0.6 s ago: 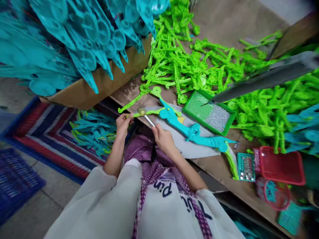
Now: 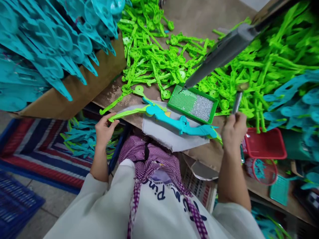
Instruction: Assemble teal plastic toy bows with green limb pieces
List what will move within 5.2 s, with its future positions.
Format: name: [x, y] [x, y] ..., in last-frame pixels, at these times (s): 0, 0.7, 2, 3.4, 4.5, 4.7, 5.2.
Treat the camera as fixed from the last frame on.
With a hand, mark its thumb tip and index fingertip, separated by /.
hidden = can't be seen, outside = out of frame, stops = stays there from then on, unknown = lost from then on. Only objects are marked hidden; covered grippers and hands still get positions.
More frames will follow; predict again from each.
small hammer with black handle: [237, 104] [208, 77] [212, 77] stops
teal toy bow with green limbs: [183, 124] [193, 121] [190, 111] [205, 101] [192, 105] stops
left hand: [118, 121]/[115, 115] [116, 93]/[112, 99] [176, 110]/[176, 105] [191, 97]/[180, 99] [158, 94]/[156, 92] [157, 93]/[156, 92] [155, 93]/[155, 92]
right hand: [232, 115]/[229, 114] [223, 88]/[217, 85] [224, 129]/[221, 122] [252, 127]/[261, 120] [227, 116]/[224, 111] [219, 114]/[219, 106] [190, 103]/[185, 100]

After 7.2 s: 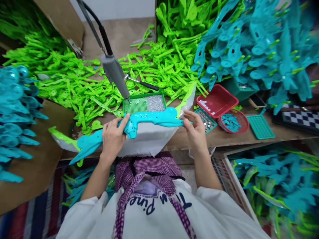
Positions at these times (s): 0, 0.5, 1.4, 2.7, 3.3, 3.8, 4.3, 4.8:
teal toy bow with green limbs: [131, 124] [139, 129] [141, 132] [143, 155] [93, 202] [86, 206] [79, 210] [77, 203]
left hand: [121, 130]/[129, 114] [132, 138]/[136, 124] [133, 138]/[139, 124] [128, 163]/[137, 148] [89, 207]/[94, 200] unknown
right hand: [183, 121]/[183, 113] [210, 103]/[209, 104] [213, 102]/[210, 99] [167, 150]/[158, 135] [96, 203]/[97, 194] [97, 200]/[99, 197] [107, 193]/[111, 192] [117, 174]/[120, 176]

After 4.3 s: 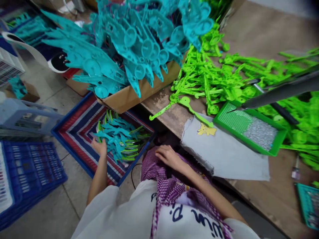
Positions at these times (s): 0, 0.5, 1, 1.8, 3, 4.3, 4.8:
teal toy bow with green limbs: [115, 139] [127, 137] [127, 137] [127, 137] [127, 137] hidden hidden
teal bow half shell: hidden hidden outside [213, 81] [266, 160] [266, 120] [270, 123]
thin wire harness with LEDs: hidden hidden hidden [214, 82] [250, 147] [274, 158] [274, 158]
left hand: [104, 139]/[95, 137] [159, 46]/[144, 10] [113, 31]/outside [194, 135]/[192, 133] [268, 147]/[255, 145] [246, 152]/[242, 144] [248, 154]/[244, 146]
right hand: [154, 154]/[154, 156] [190, 155]/[184, 157] [190, 154]/[186, 157] [220, 114]/[218, 100] [275, 178]/[252, 170] [272, 167]/[280, 164] outside/[311, 213]

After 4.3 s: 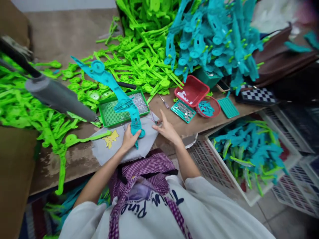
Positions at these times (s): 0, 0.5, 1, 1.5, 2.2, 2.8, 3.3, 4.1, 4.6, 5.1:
teal bow half shell: [126, 104] [128, 104] [128, 104] [128, 104] [130, 106] [127, 106] [128, 106] [126, 105] [130, 109] [138, 117]
left hand: [140, 130]/[137, 126] [142, 130]/[138, 127] [142, 131]/[138, 127] [142, 131]/[138, 127] [142, 131]/[139, 125] [141, 131]/[138, 126] [142, 131]/[138, 126] [141, 132]/[138, 126] [144, 137]/[141, 130] [132, 151]/[131, 143]
right hand: [153, 126]/[157, 116] [187, 119]/[186, 119] [188, 120]/[187, 120] [189, 120]/[187, 120] [142, 122]/[137, 118] [163, 120]/[159, 117] [177, 116]/[177, 118] [138, 124]/[135, 123] [155, 125]/[155, 115] [144, 124]/[147, 114]

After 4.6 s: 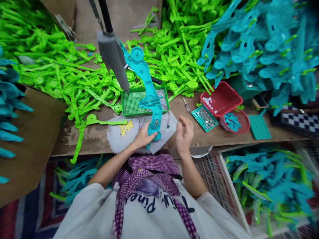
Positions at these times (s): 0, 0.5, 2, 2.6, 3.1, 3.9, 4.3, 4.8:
teal bow half shell: [152, 102] [158, 111] [156, 111] [156, 111] [165, 130] [157, 150] [148, 132] [145, 131]
thin wire harness with LEDs: [142, 123] [142, 123] [146, 130] [143, 129] [143, 129] [154, 131] [171, 96] [151, 128]
left hand: [158, 132]/[155, 125] [144, 143]/[143, 135] [175, 130]/[179, 129] [171, 148]/[176, 143] [145, 142]/[155, 136] [145, 149]/[152, 144] [135, 136]/[141, 128] [137, 131]/[141, 126]
right hand: [174, 123]/[176, 113] [161, 119]/[166, 110] [176, 131]/[176, 129] [160, 116]/[162, 111] [174, 136]/[172, 128] [159, 132]/[159, 128] [177, 105]/[177, 108] [152, 131]/[153, 130]

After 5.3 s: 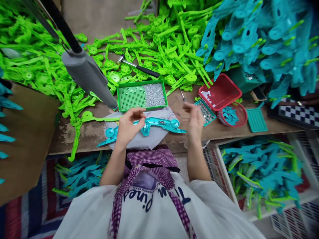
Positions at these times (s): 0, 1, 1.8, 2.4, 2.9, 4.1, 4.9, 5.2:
thin wire harness with LEDs: [162, 116] [151, 98] [118, 135] [143, 127] [147, 127] [146, 126] [147, 128] [147, 128]
left hand: [146, 118]/[145, 111] [93, 94]/[96, 89] [119, 139]/[108, 132] [137, 125]/[136, 126] [139, 122]/[136, 115] [143, 126]/[144, 126] [144, 128]/[145, 130] [144, 128]/[145, 130]
right hand: [193, 108]/[181, 105] [230, 95]/[216, 95] [129, 130]/[132, 134] [154, 121]/[153, 124] [155, 125]/[157, 127] [152, 125]/[152, 126] [154, 126]/[154, 127] [154, 126]/[154, 127]

